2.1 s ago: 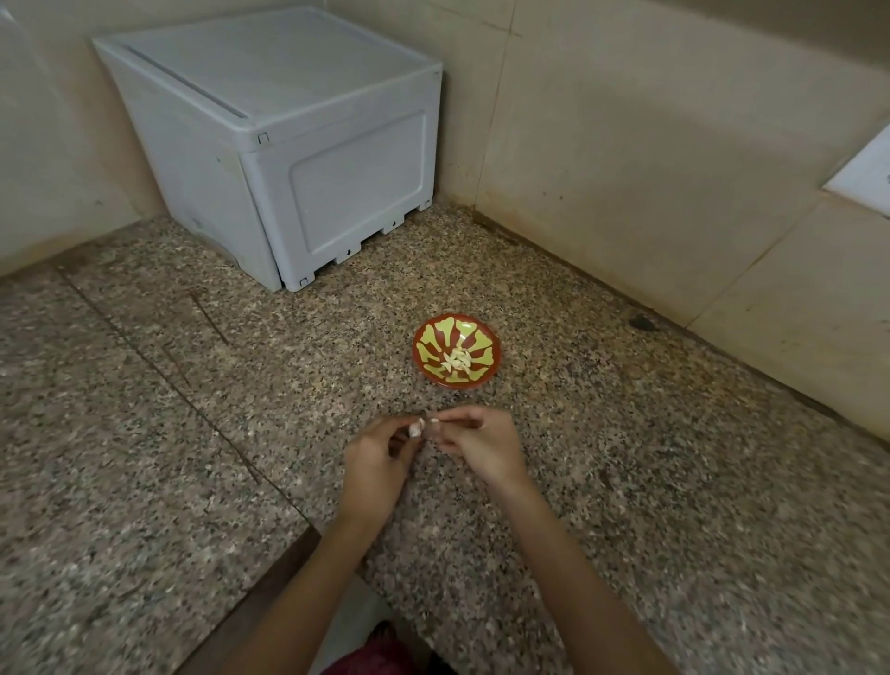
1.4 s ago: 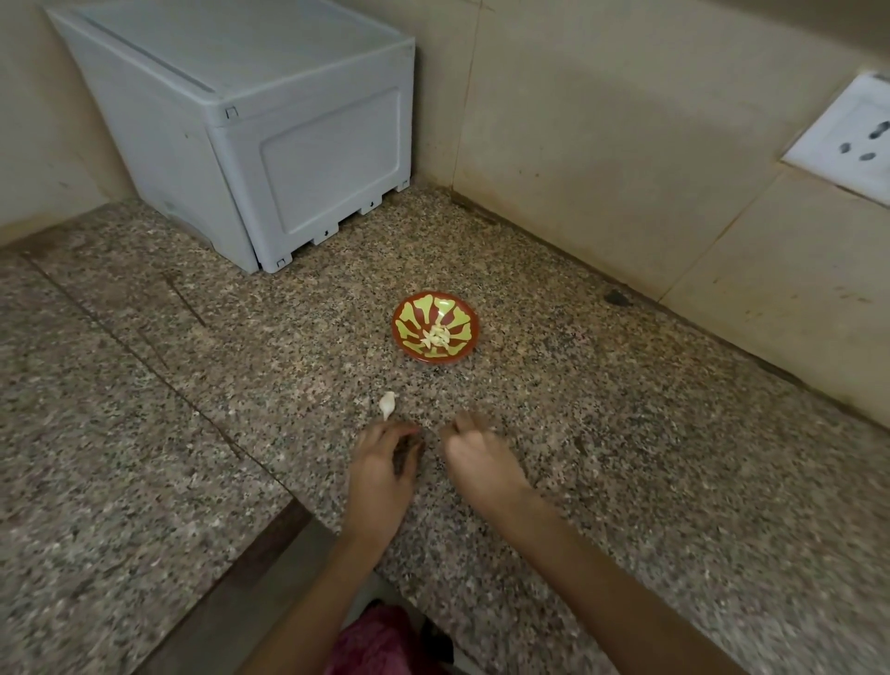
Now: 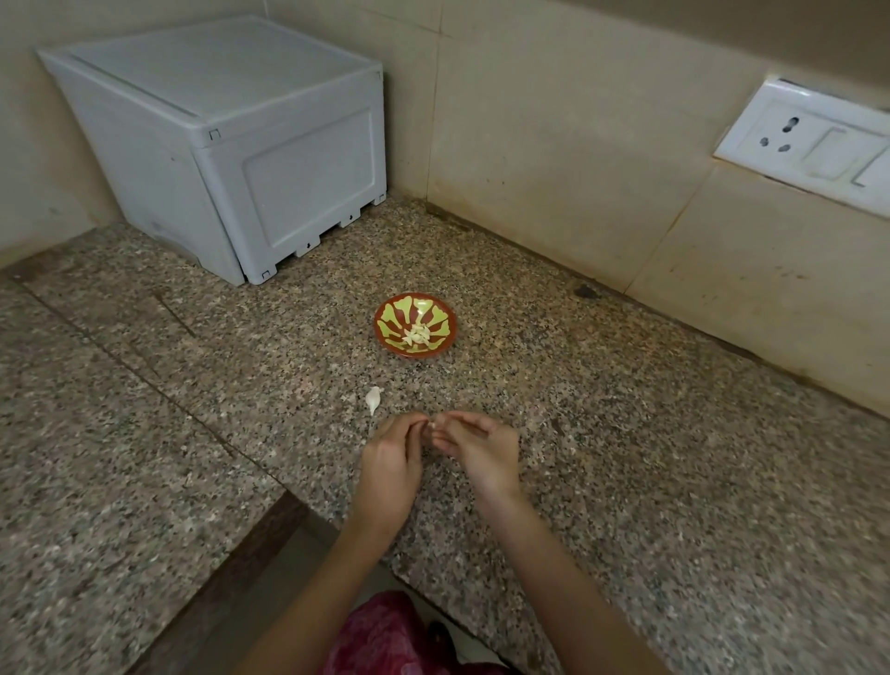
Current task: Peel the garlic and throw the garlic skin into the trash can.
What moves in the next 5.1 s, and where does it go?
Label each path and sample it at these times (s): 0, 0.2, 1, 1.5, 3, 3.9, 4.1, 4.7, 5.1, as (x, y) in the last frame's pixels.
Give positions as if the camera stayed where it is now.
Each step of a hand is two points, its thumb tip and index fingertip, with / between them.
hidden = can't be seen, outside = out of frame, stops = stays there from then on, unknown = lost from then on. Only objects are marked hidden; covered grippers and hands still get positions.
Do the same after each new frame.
small garlic clove: (431, 425) (435, 427) (447, 430) (450, 428) (437, 427) (462, 391) (470, 388) stops
left hand: (414, 431)/(421, 415) (411, 431)/(419, 417) (435, 437)/(441, 421) (435, 436)/(441, 417) (424, 436)/(428, 421) (386, 439)/(397, 421) (383, 448)/(397, 426) (396, 464)/(408, 443) (460, 480)/(454, 462)
right hand: (438, 423)/(441, 417) (443, 428)/(443, 422) (450, 433)/(454, 426) (452, 431)/(459, 425) (458, 435)/(453, 430) (474, 395)/(461, 384) (447, 447)/(420, 433) (498, 489)/(460, 473) (480, 457)/(476, 445)

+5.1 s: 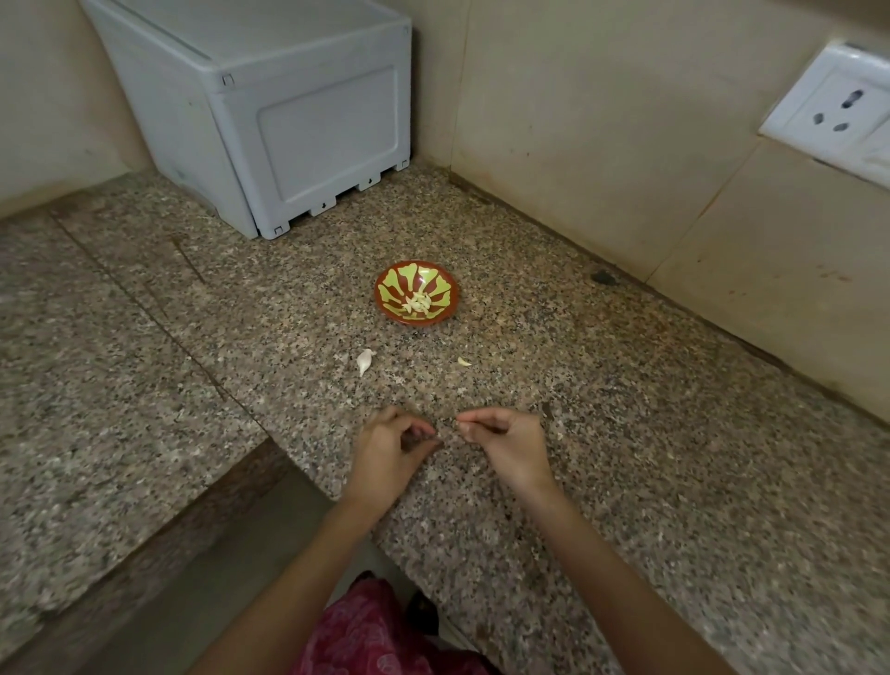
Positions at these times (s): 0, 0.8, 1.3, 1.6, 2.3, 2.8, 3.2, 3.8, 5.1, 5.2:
small garlic clove: (463, 362) (463, 362) (463, 362) (463, 362) (463, 362) (463, 362) (463, 362) (463, 362) (428, 289) (420, 296)
papery garlic skin scraps: (462, 427) (325, 444) outside outside outside hidden hidden hidden hidden hidden
left hand: (438, 449)/(435, 431) (273, 475)/(268, 473) outside outside outside outside outside outside (410, 397)/(430, 383) (409, 396)/(430, 384)
right hand: (461, 429)/(457, 416) (328, 451)/(323, 436) outside outside outside outside outside outside (435, 291)/(432, 286) (423, 297)/(419, 294)

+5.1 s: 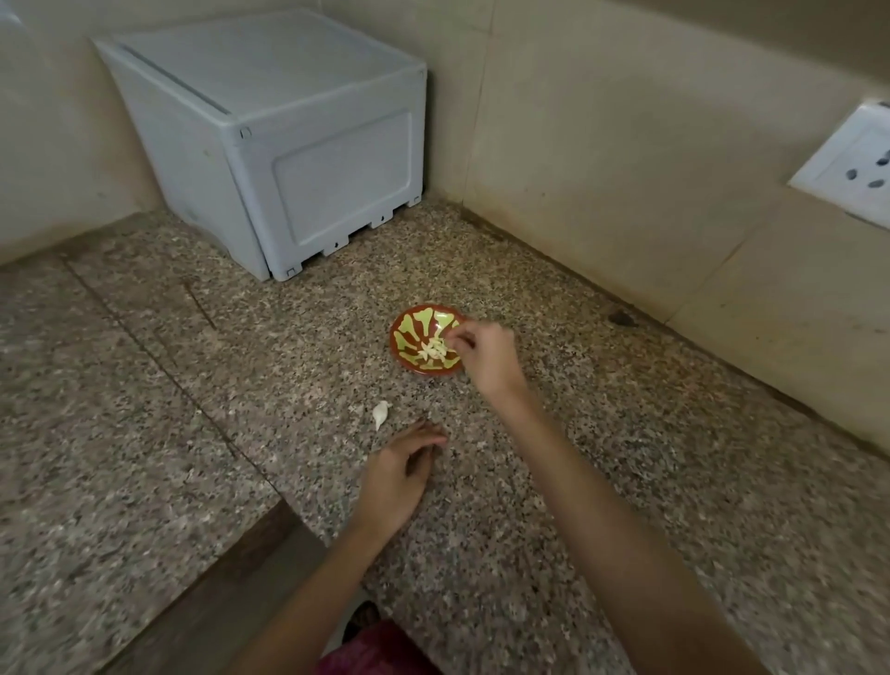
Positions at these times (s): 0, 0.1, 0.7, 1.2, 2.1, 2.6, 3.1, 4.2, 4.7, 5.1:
white partial garlic bulb: (380, 413) (380, 413) (382, 409) (390, 415) (398, 420) (399, 423) stops
left hand: (428, 454)/(448, 440) (426, 454)/(449, 440) (382, 415)/(377, 398) (392, 428)/(382, 394) (391, 435)/(388, 411) (392, 438)/(393, 413) (388, 439)/(394, 418) (421, 473)/(425, 455) (420, 481)/(429, 461) (434, 476)/(443, 447)
right hand: (453, 342)/(449, 336) (439, 345)/(435, 342) (409, 409)/(401, 398) (387, 415)/(395, 408) (404, 425)/(403, 413) (400, 430)/(407, 417) (412, 434)/(411, 420) (464, 455)/(462, 445) (475, 476)/(463, 441) (469, 462)/(459, 449)

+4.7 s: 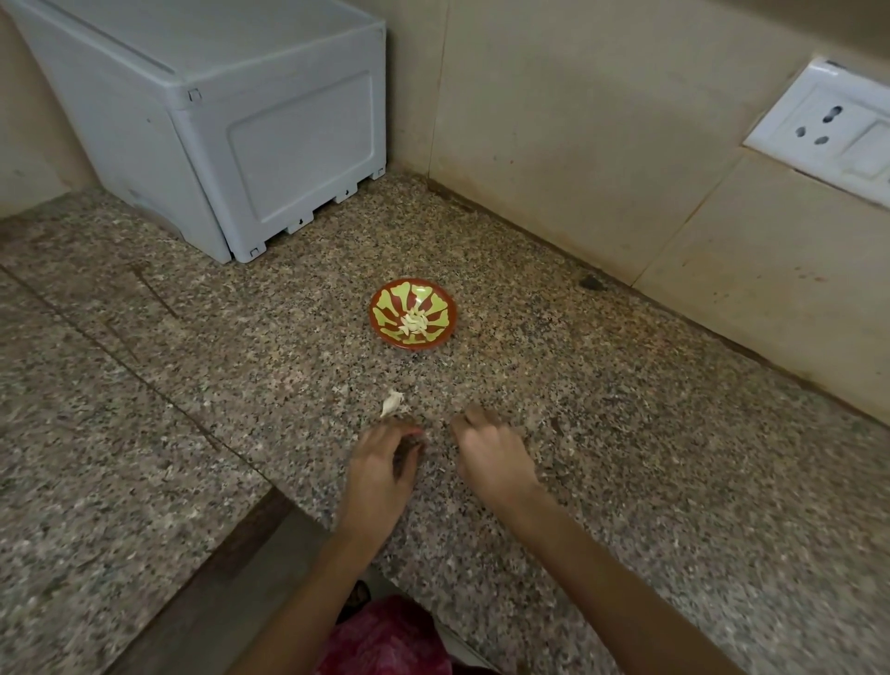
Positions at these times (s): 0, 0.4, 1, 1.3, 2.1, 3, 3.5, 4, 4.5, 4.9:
small garlic clove: (453, 422) (452, 426) (451, 424) (451, 423) (443, 436) (453, 433) (467, 387) stops
papery garlic skin scraps: hidden hidden hidden hidden (457, 438) (457, 438) (456, 439) (455, 453) (453, 469) hidden
left hand: (414, 453)/(422, 432) (428, 447)/(436, 417) (439, 431)/(446, 419) (440, 429)/(446, 419) (432, 441)/(437, 433) (438, 434)/(441, 425) (432, 443)/(441, 431) (404, 458)/(413, 447) (399, 467)/(410, 456) (401, 466)/(408, 455)
right hand: (469, 443)/(453, 410) (461, 430)/(450, 418) (458, 427)/(453, 423) (458, 425)/(451, 420) (468, 431)/(458, 425) (463, 443)/(463, 427) (471, 390)/(467, 380) (443, 492)/(438, 455) (468, 463)/(443, 455) (483, 496)/(435, 465)

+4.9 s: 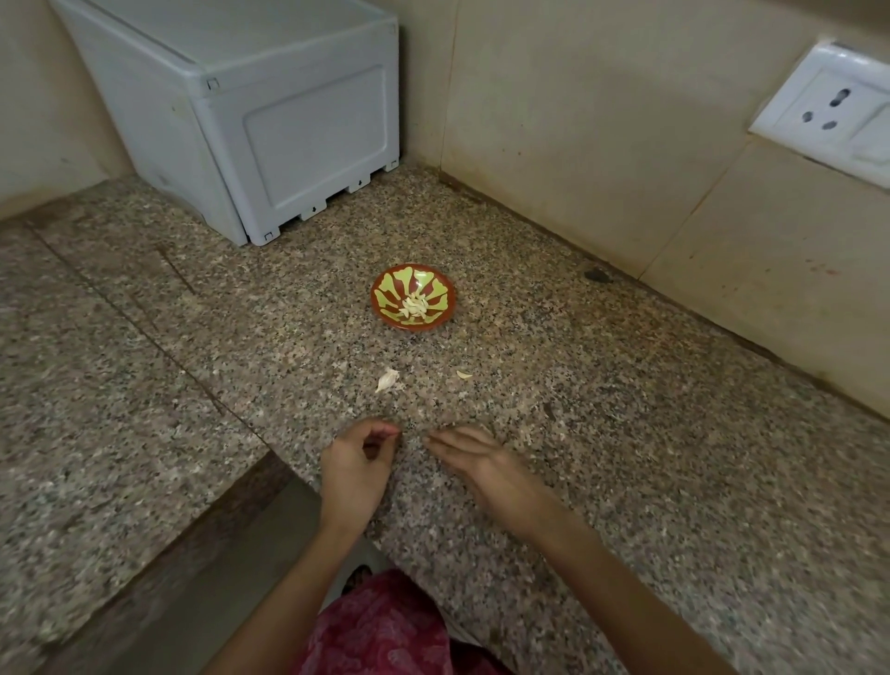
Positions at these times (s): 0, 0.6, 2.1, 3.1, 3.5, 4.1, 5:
small garlic clove: (464, 374) (464, 374) (464, 374) (464, 374) (464, 374) (464, 374) (461, 351)
left hand: (391, 439)/(398, 429) (391, 440)/(399, 431) outside outside outside (227, 574)/(245, 565) (389, 376)/(386, 358)
right hand: (470, 474)/(424, 441) (489, 486)/(452, 467) outside outside outside (363, 494)/(343, 491) (461, 349)/(455, 344)

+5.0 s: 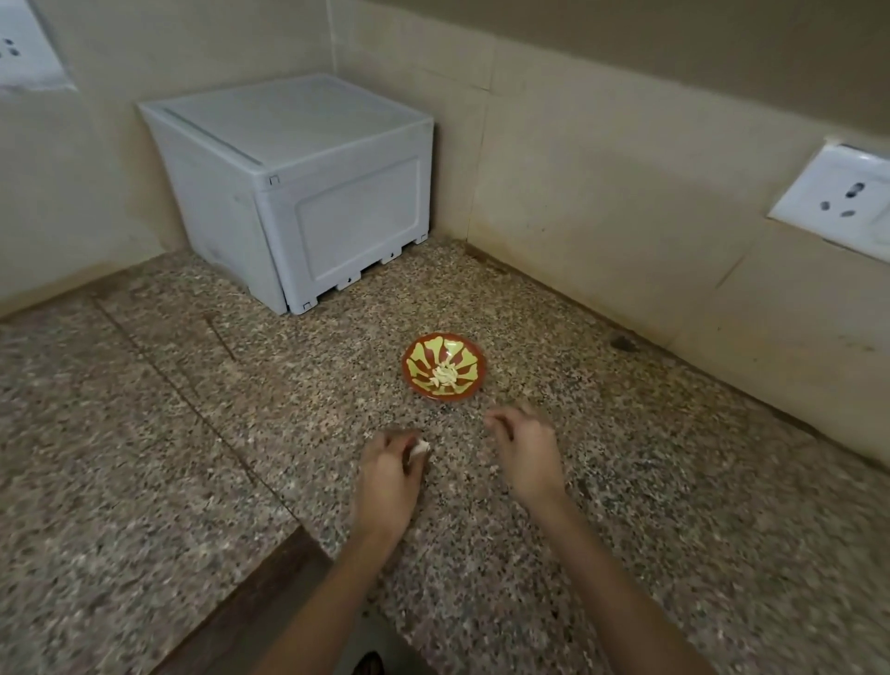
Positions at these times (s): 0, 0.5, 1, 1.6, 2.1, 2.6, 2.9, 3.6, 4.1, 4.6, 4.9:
small garlic clove: (491, 422) (444, 373) hidden hidden hidden hidden hidden hidden hidden hidden hidden
small garlic clove: hidden hidden hidden (461, 459) (462, 466) (463, 473) (461, 472) (468, 477) (465, 482) (461, 483) (456, 479)
left hand: (421, 447)/(417, 429) (409, 430)/(407, 419) (411, 441)/(412, 431) (403, 445)/(407, 422) (422, 485)/(432, 468) (445, 472)/(453, 460) (447, 465)/(458, 458) (455, 480)/(467, 464) (459, 489)/(465, 476) (448, 481)/(457, 471) (446, 479)/(455, 472)
right hand: (492, 421)/(486, 415) (458, 383)/(447, 372) (415, 450)/(417, 434) (466, 458)/(457, 456) (467, 484)/(458, 448) (463, 478)/(472, 461) (467, 479)/(481, 465) (473, 479)/(484, 463) (480, 486)/(478, 471) (474, 481)/(479, 468) (471, 480)/(473, 465)

